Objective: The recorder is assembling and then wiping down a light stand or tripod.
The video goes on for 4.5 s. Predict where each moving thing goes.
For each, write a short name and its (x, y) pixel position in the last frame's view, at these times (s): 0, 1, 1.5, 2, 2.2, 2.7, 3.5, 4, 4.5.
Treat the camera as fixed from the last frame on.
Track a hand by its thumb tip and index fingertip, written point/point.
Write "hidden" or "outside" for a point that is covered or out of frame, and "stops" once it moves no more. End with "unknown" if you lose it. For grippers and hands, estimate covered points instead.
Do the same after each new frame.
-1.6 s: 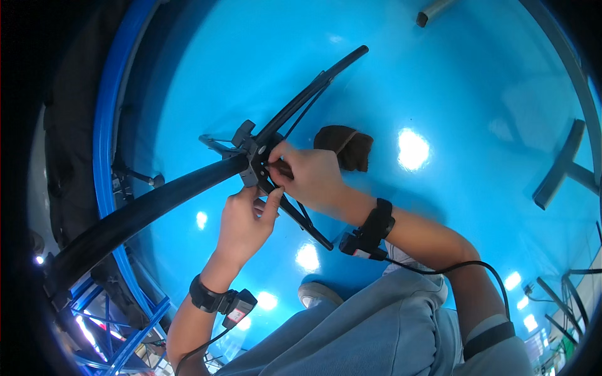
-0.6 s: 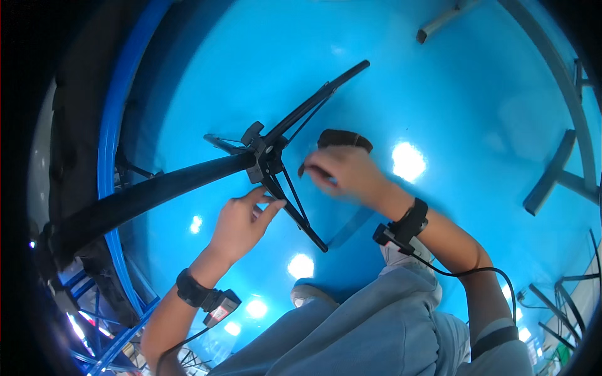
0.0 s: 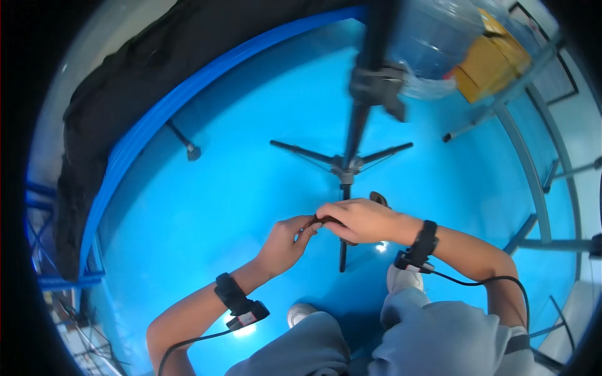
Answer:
brown cleaning cloth: (331, 222) (290, 215) (294, 212) (294, 211) (291, 211) (291, 212) (297, 211) (300, 216) (316, 232)
left hand: (321, 229)/(322, 223) (346, 183)/(345, 179) (348, 201)/(357, 186) (347, 200)/(356, 186) (348, 202)/(359, 188) (343, 194)/(352, 176) (347, 194)/(351, 165) (348, 211)/(356, 181) (365, 202)/(366, 178)
right hand: (331, 227)/(326, 216) (406, 157)/(396, 149) (407, 158)/(399, 150) stops

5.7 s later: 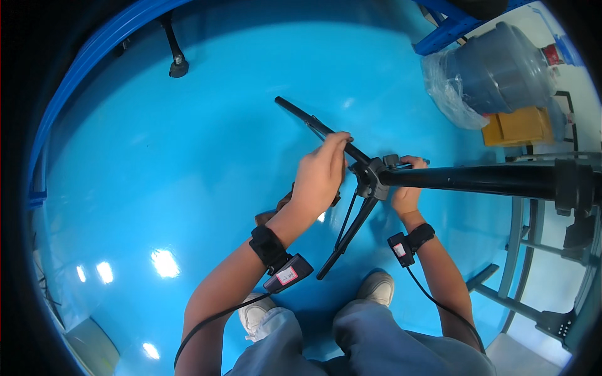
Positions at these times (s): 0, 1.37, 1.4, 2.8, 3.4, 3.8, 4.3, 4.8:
brown cleaning cloth: (284, 202) (317, 204) (316, 204) (313, 228) (338, 239) (336, 249) (339, 245) (341, 230)
left hand: (343, 147)/(344, 134) (394, 203)/(397, 189) (393, 206)/(397, 192) (307, 237)/(301, 228) (327, 233)/(321, 231) (325, 238)/(321, 239) (326, 224)/(325, 218) (346, 190)/(359, 200)
right hand: (404, 169)/(404, 160) (405, 164)/(400, 157) (404, 165)/(399, 157) (362, 238)/(368, 228) (354, 242)/(356, 227) (352, 241)/(355, 226) (394, 180)/(404, 160) (385, 177)/(394, 162)

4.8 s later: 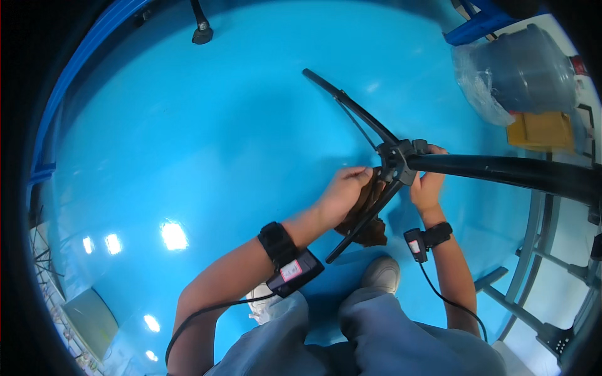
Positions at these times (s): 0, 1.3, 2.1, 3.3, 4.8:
brown cleaning cloth: (364, 211) (347, 155) (319, 142) (450, 179) (535, 310)
left hand: (373, 170)/(385, 182) (303, 96)/(313, 89) (313, 76)/(316, 75) (457, 164)/(460, 164) (529, 114)/(527, 115)
right hand: (413, 162)/(424, 147) (409, 160)/(418, 150) (405, 168)/(424, 155) (441, 196)/(443, 187) (547, 324)/(549, 321)

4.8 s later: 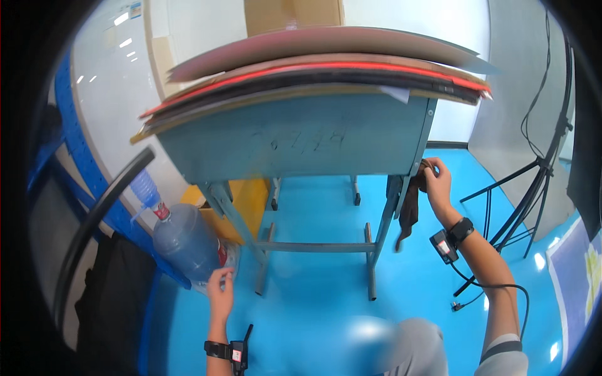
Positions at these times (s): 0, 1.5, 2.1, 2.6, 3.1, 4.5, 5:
brown cleaning cloth: (411, 199) (343, 139) (288, 170) (284, 167) (253, 179) (263, 237) (261, 273)
left hand: (230, 275)/(232, 271) (296, 353)/(277, 343) (290, 354)/(274, 345) (290, 353)/(275, 345) (288, 353)/(273, 346) (284, 343)/(276, 339) (255, 268)/(256, 266)
right hand: (425, 167)/(422, 163) (334, 145)/(330, 127) (295, 165)/(279, 147) (284, 155)/(268, 136) (251, 169)/(236, 153) (260, 217)/(257, 207) (278, 271)/(274, 263)

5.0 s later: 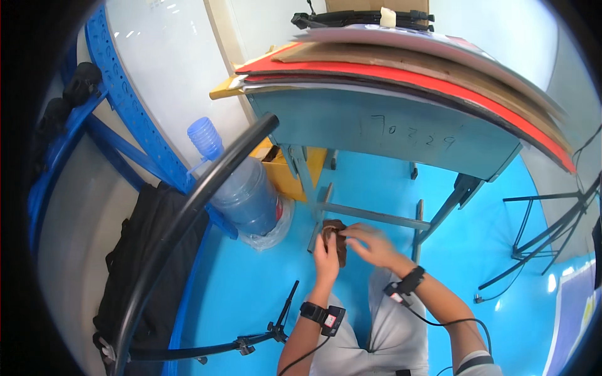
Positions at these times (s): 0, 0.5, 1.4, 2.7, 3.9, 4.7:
brown cleaning cloth: (335, 239) (268, 113) (334, 166) (341, 163) (383, 165) (430, 176)
left hand: (330, 233)/(329, 229) (266, 110)/(256, 105) (315, 120)/(314, 108) (310, 113)/(310, 105) (431, 127)/(432, 114) (484, 164)/(495, 152)
right hand: (354, 240)/(351, 231) (456, 208)/(469, 207) (458, 196)/(462, 191) (443, 200)/(441, 204) (441, 198)/(438, 204) (441, 199)/(441, 200)

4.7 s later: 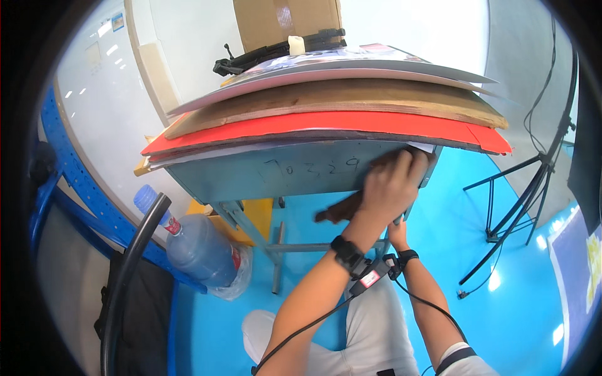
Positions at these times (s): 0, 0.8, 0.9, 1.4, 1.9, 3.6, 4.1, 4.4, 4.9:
brown cleaning cloth: (352, 201) (274, 214) (223, 189) (244, 187) (285, 194) (269, 201) (206, 226) (268, 232) (242, 230)
left hand: (410, 171)/(418, 156) (240, 182)/(234, 176) (230, 181)/(224, 178) (247, 185)/(242, 180) (295, 191)/(287, 187) (250, 196)/(250, 196) (197, 217)/(194, 221) (239, 207)/(235, 210) (240, 227)/(233, 227)

